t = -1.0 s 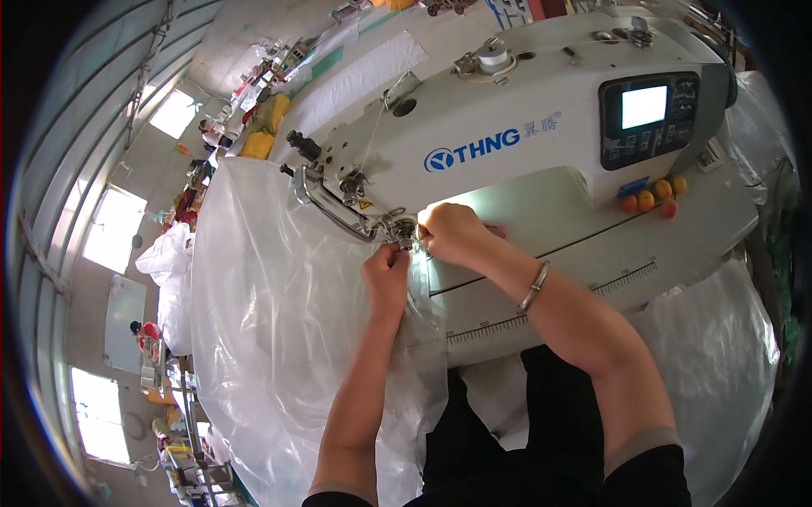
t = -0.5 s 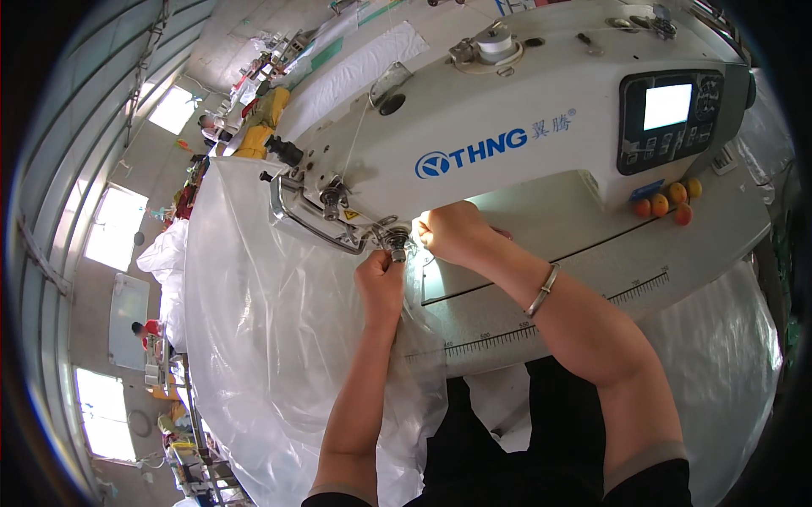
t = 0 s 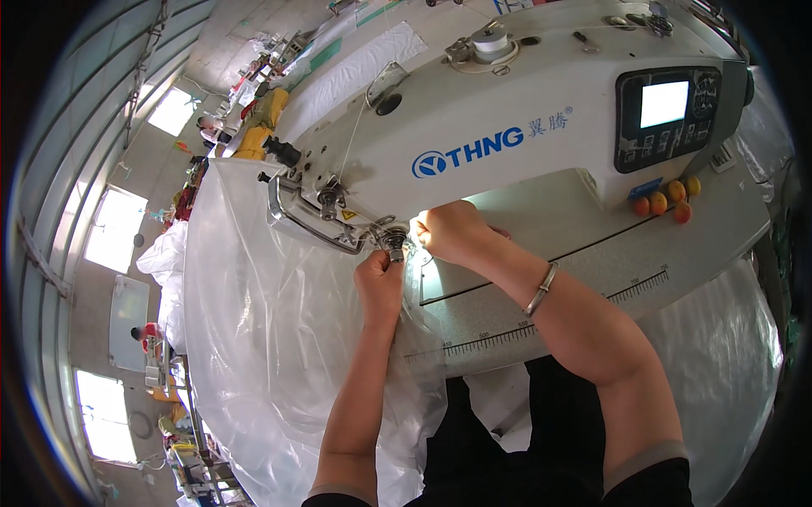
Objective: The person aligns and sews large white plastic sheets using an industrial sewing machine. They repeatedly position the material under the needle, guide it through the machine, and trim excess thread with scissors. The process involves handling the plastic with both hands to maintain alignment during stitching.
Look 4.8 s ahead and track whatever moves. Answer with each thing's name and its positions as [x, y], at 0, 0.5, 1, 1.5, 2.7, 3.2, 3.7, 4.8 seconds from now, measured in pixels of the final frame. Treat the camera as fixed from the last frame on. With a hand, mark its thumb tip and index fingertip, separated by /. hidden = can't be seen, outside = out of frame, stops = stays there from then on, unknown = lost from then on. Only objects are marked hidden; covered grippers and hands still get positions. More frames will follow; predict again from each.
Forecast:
large translucent white plastic sheet: [292, 327] [291, 327] [291, 327] [291, 327] [295, 356] [291, 359] [294, 359] [290, 368]
left hand: [399, 256]/[394, 266] [398, 251]/[395, 267] [399, 253]/[396, 264] [398, 256]/[395, 265] [434, 301]/[437, 293] [439, 309]/[440, 303] [429, 298]/[426, 277] [415, 333]/[410, 331]
right hand: [423, 228]/[436, 233] [426, 230]/[437, 235] [425, 230]/[435, 234] [428, 239]/[430, 243] [445, 404]/[466, 398] [425, 409]/[425, 413] [438, 385]/[434, 394] [413, 391]/[405, 393]

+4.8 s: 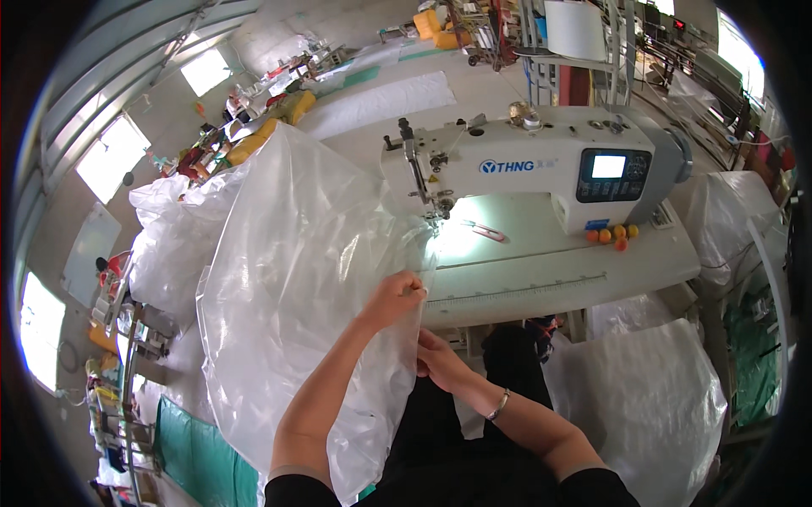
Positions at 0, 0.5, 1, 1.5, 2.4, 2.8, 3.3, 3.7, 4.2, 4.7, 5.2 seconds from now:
small pink thread snips: [486, 232] [486, 232] [486, 232] [486, 232] [486, 232] [486, 232] [486, 232] [486, 232] [478, 227] [458, 245] [435, 243]
left hand: [423, 292]/[418, 293] [446, 285]/[439, 279] [457, 291]/[451, 266] [454, 296]/[448, 270] [448, 273]/[443, 252] [447, 267]/[443, 248] [446, 264]/[443, 248] [447, 271]/[445, 256] [438, 262]/[434, 247] [423, 242]/[422, 236] [405, 248]/[404, 245]
right hand: [410, 340]/[401, 343] [459, 355]/[467, 367] [473, 335]/[475, 342] [462, 256]/[449, 250] [461, 221]/[460, 217] [458, 215]/[462, 216] [462, 208]/[462, 212] [460, 209]/[461, 210] [481, 229]/[489, 222] [471, 252]/[470, 250] [445, 252]/[444, 240]

